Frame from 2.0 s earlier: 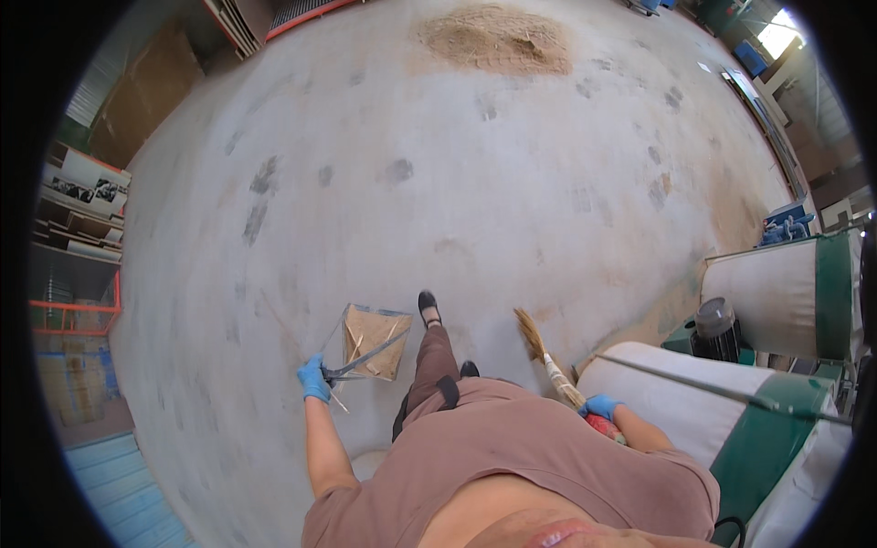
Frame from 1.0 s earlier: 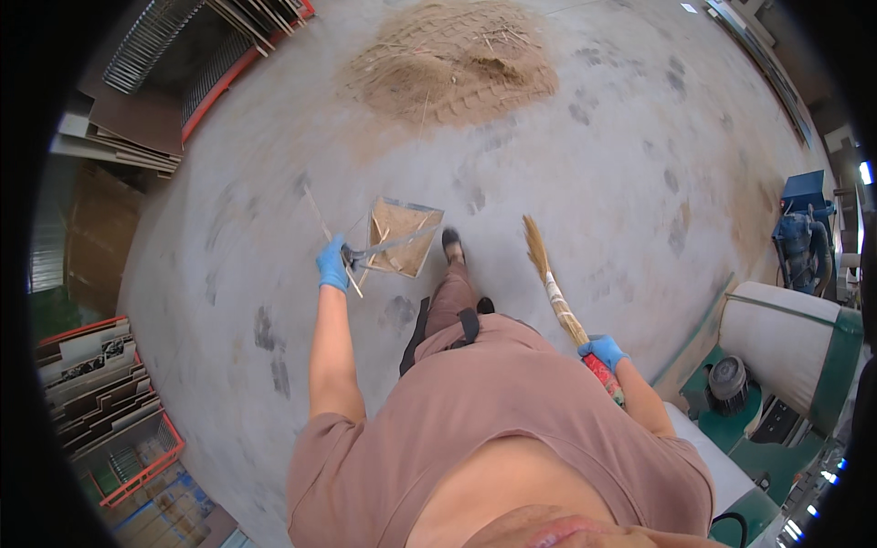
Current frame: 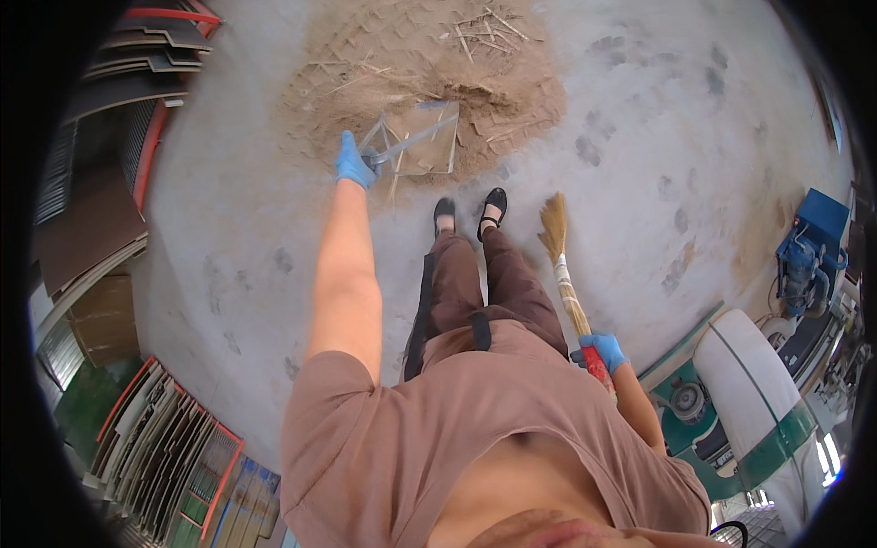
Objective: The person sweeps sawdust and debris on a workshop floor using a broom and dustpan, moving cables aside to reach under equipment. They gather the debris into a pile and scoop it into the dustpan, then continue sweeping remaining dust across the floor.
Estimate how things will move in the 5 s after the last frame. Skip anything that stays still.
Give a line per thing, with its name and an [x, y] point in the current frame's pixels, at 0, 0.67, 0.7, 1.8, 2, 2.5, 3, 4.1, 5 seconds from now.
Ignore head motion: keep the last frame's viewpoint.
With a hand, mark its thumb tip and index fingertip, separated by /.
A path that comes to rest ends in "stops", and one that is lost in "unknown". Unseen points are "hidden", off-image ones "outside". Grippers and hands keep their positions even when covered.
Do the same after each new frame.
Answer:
straw broom with red handle: [567, 290] [555, 263] [555, 264] [554, 268] [556, 264] [581, 267] [670, 258] [766, 180] outside
long-handled metal dustpan: [421, 140] [424, 82] [428, 84] [366, 107] [356, 115] [352, 131] [511, 89] [754, 37] outside
left hand: [342, 127]/[364, 139] [407, 87]/[359, 86] [413, 82]/[367, 81] [370, 4]/[343, 17] [366, 18]/[339, 30] [343, 19]/[331, 24] outside outside outside
right hand: [582, 338]/[580, 339] [564, 314]/[563, 312] [565, 315]/[563, 311] [555, 322]/[554, 316] [557, 326]/[557, 317] [574, 334]/[573, 323] [646, 301]/[640, 299] [771, 176]/[770, 172] [766, 19]/[762, 21]

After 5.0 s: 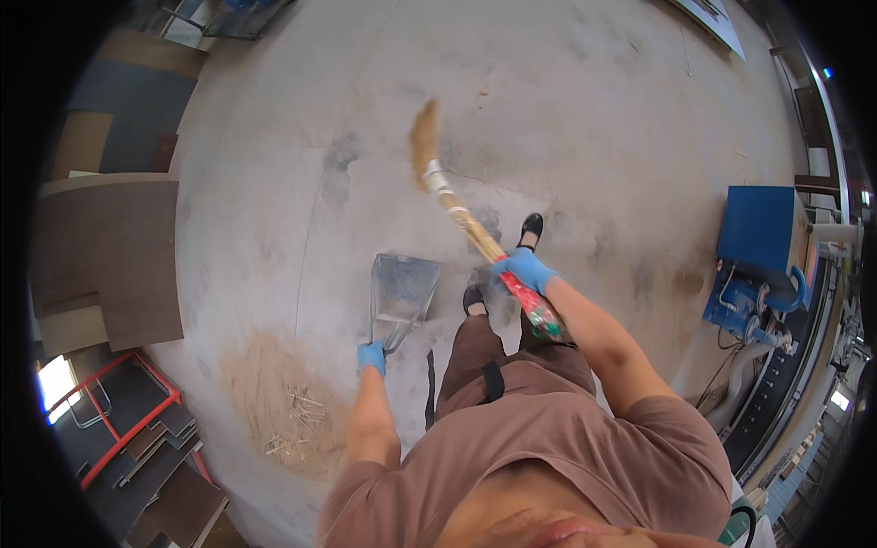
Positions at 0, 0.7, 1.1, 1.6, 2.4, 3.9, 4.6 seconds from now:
straw broom with red handle: [466, 222] [585, 85] [596, 16] outside outside outside outside
long-handled metal dustpan: [403, 290] [398, 278] hidden hidden [406, 267] stops
white rectangular panel offcut: outside outside outside outside outside [479, 5] outside
left hand: [381, 340]/[375, 340] [392, 237]/[387, 247] [378, 92]/[374, 103] outside outside outside outside
right hand: [493, 266]/[495, 266] [605, 109]/[604, 113] [605, 28]/[604, 35] outside outside outside outside

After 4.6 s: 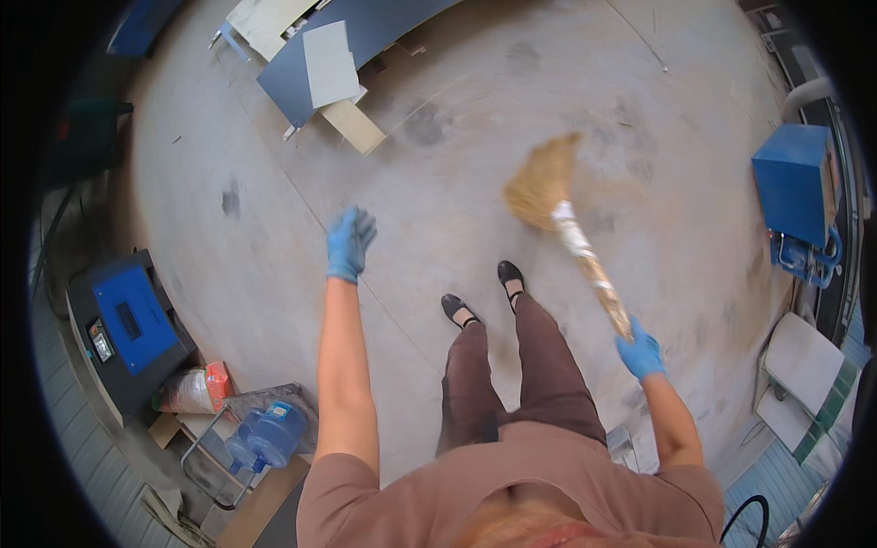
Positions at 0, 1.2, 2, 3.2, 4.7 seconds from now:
straw broom with red handle: [575, 244] [682, 139] [526, 15] outside outside
left hand: [350, 210]/[355, 208] [427, 211]/[428, 218] [411, 99]/[409, 118] outside outside
right hand: [621, 336]/[632, 316] [694, 194]/[694, 198] [560, 38]/[559, 42] [682, 33]/[675, 31] outside

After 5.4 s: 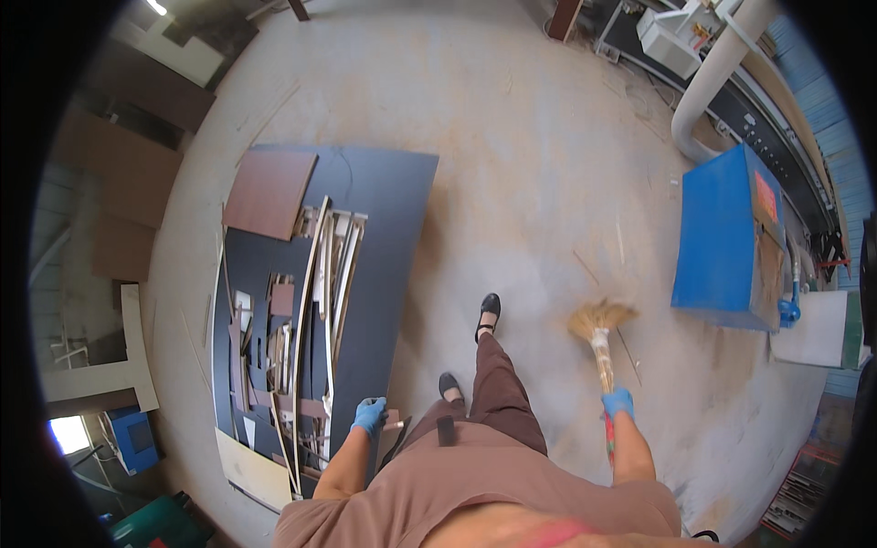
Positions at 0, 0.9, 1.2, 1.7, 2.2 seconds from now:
straw broom with red handle: [603, 360] [572, 133] [568, 94] [519, 23] outside
left hand: [384, 397]/[383, 401] [378, 222]/[371, 226] [411, 74]/[411, 81] [368, 90]/[364, 100] [336, 43]/[336, 47]
right hand: [602, 393]/[607, 397] [584, 158]/[587, 165] [573, 109]/[576, 117] [523, 23]/[525, 31] outside

